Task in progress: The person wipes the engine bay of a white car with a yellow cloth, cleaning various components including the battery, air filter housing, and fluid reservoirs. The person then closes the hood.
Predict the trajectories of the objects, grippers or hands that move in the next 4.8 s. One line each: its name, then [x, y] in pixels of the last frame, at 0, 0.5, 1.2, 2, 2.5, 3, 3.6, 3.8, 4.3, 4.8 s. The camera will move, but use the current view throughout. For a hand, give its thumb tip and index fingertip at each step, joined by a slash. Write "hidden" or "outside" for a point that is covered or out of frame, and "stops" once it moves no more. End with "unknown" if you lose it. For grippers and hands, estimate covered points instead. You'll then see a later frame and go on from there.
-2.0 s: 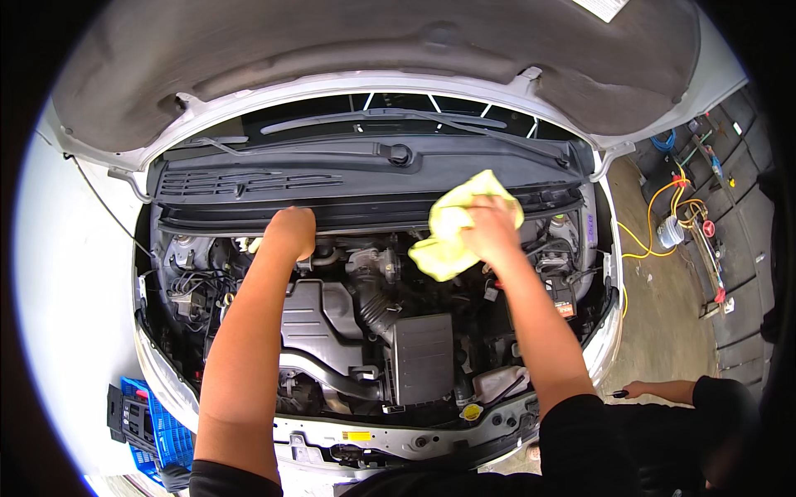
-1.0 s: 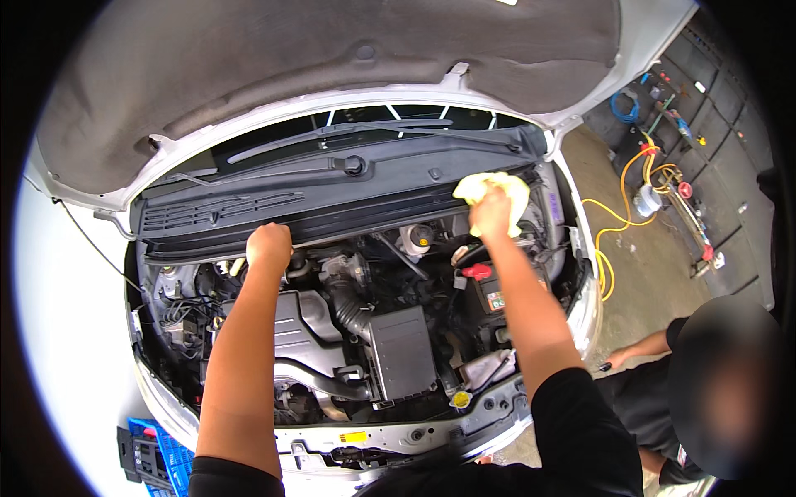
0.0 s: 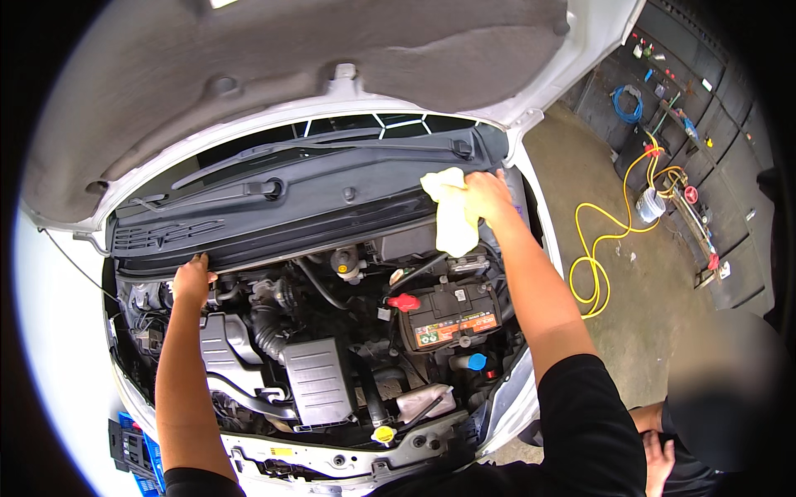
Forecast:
yellow cloth: [454, 211] [461, 229] [498, 214] [510, 207] [436, 243] [411, 247] [375, 262] [346, 271] [284, 284] [269, 292]
right hand: [439, 194]/[467, 196] [484, 201]/[479, 189] [502, 211]/[509, 204] [508, 214]/[512, 204] [439, 260]/[443, 239] [375, 262]/[375, 252] [379, 272]/[371, 248] [335, 279]/[332, 252] [285, 314]/[283, 280] [251, 321]/[257, 274]

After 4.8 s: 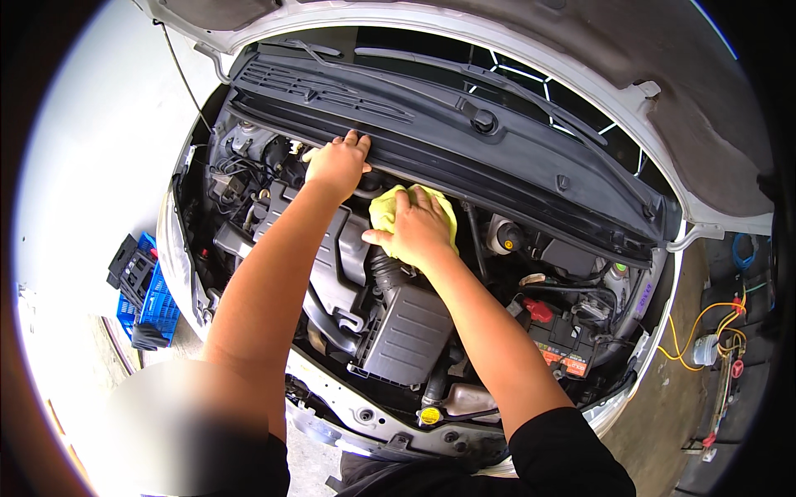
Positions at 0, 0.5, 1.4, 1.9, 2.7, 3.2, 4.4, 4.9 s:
yellow cloth: [408, 216] [418, 215] [420, 225] [399, 234] [523, 330] [524, 346] [536, 351] [520, 338]
left hand: [365, 169]/[361, 139] [368, 170]/[364, 136] [366, 169]/[363, 137] [367, 167]/[363, 135] [394, 194]/[377, 151] [406, 344]/[399, 300] [410, 352]/[402, 303] [416, 349]/[404, 302]
right hand: [371, 234]/[403, 190] [394, 196]/[409, 175] [383, 176]/[390, 162] [385, 257]/[390, 240] [492, 363]/[508, 336] [498, 371]/[515, 350] [519, 354]/[527, 340] [524, 354]/[525, 340]

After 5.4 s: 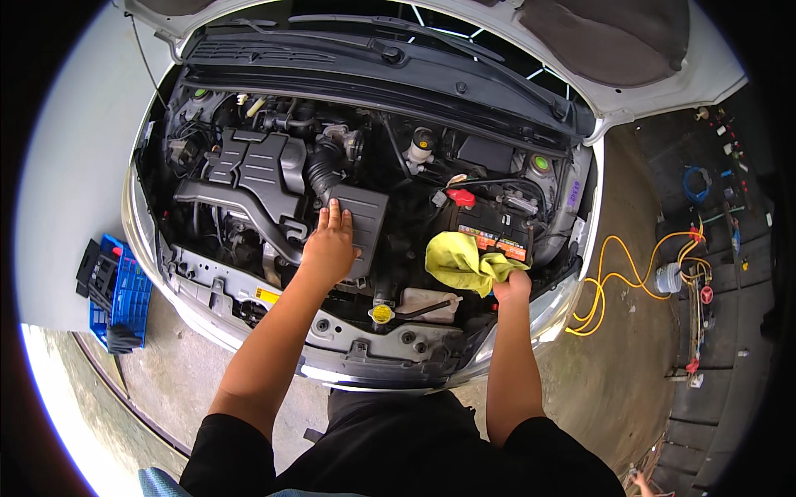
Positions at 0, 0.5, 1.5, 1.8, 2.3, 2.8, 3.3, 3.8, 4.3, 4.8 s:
yellow cloth: [469, 263] [477, 258] [446, 245] [458, 264] [548, 278] [479, 323] [436, 314] [429, 326] [426, 325] [416, 333]
left hand: [358, 253]/[344, 212] [460, 283]/[457, 275] [434, 217]/[448, 228] [447, 250]/[452, 243] [517, 370]/[521, 353] [398, 434]/[396, 418] [386, 440]/[384, 427] [434, 372]/[423, 349] [438, 347]/[417, 339] [419, 363]/[397, 349]
right hand: [512, 260]/[507, 247] [487, 276]/[481, 256] [475, 325]/[468, 321] [511, 283]/[501, 274] [543, 283]/[542, 275] [459, 342]/[464, 311] [437, 337]/[437, 322] [429, 355]/[424, 349] [475, 331]/[465, 325] [479, 335]/[470, 330]

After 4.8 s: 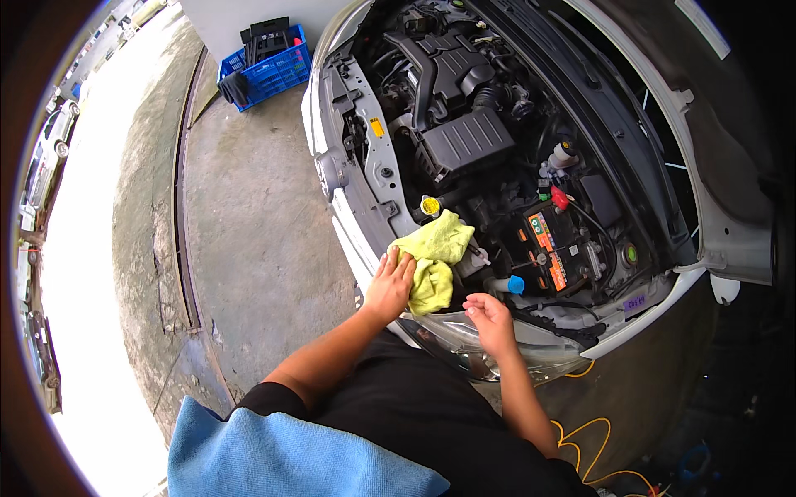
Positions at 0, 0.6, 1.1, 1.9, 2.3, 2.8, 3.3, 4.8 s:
yellow cloth: [432, 258] [406, 229] [390, 175] [433, 128] [416, 145] [425, 158] [576, 307] [652, 261]
left hand: [407, 281]/[407, 253] [386, 231]/[397, 207] [386, 154]/[383, 132] [426, 144]/[419, 129] [428, 163]/[424, 156] [433, 166]/[437, 164] [503, 327]/[531, 298] [347, 316]/[342, 299]
right hand: [469, 309]/[467, 299] [437, 270]/[438, 259] [428, 265]/[431, 256] [461, 279]/[462, 269] [473, 319]/[475, 313] [469, 295]/[467, 286] [596, 293]/[591, 291] [643, 255]/[646, 261]

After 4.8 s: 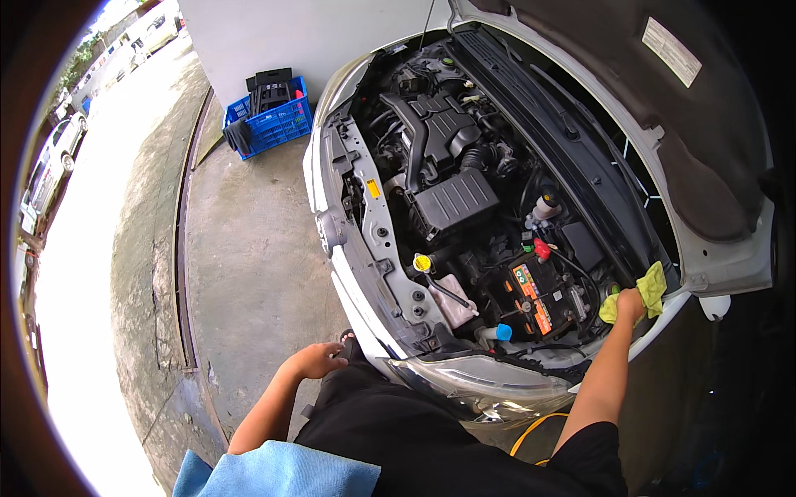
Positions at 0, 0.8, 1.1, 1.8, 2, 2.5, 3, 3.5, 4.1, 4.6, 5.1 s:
yellow cloth: [638, 294] [444, 210] [430, 144] [389, 117] [377, 109] [415, 181] [382, 132] [394, 144] [385, 143] [382, 126] [396, 110]
left hand: [346, 363]/[340, 348] [290, 261]/[295, 254] [272, 233]/[274, 228] [258, 252]/[258, 253] [269, 218]/[271, 217] [295, 169]/[300, 167] [305, 146]/[312, 147] [327, 112]/[337, 115] [329, 109]/[338, 112] [318, 114]/[327, 118] [319, 111]/[327, 114]
right hand: [629, 291]/[632, 295] [427, 204]/[446, 198] [441, 146]/[451, 137] [380, 111]/[384, 109] [370, 105]/[376, 104] [404, 180]/[419, 178] [375, 135]/[384, 129] [387, 128]/[398, 132] [372, 133]/[381, 135] [377, 115]/[380, 113] [390, 104]/[393, 105]

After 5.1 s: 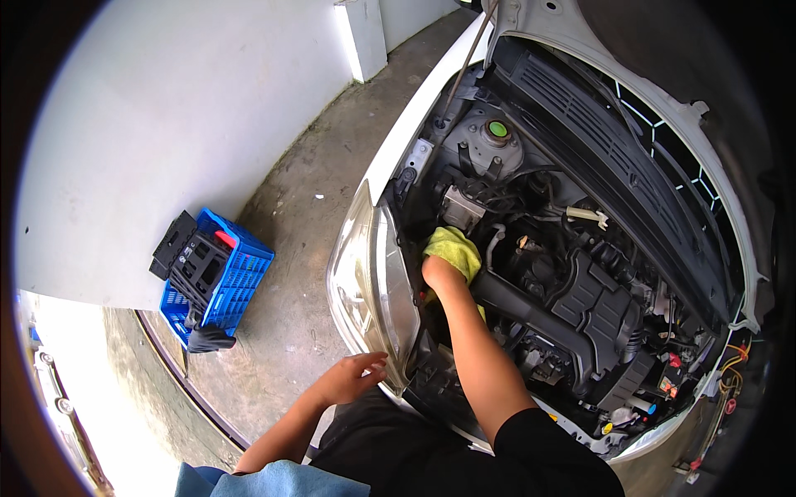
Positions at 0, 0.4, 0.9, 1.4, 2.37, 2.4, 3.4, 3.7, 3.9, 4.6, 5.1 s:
yellow cloth: [453, 256] [450, 252] [449, 244] [471, 197] [491, 204] [489, 204] [485, 196] [485, 195] [489, 190] [450, 204] [460, 262]
left hand: [383, 374]/[386, 356] [385, 369]/[388, 351] [389, 378]/[391, 360] [409, 365]/[412, 345] [501, 213]/[498, 203] [501, 214]/[497, 203] [474, 199]/[468, 192] [481, 200]/[469, 195] [473, 205]/[459, 195] [395, 204]/[410, 190] [398, 278]/[403, 259]
right hand: [436, 249]/[437, 245] [423, 234]/[430, 227] [425, 232]/[431, 225] [435, 196]/[479, 175] [525, 214]/[530, 200] [523, 214]/[527, 199] [494, 193]/[499, 184] [486, 185]/[490, 184] [473, 188]/[486, 184] [425, 214]/[434, 206] [476, 263]/[475, 248]

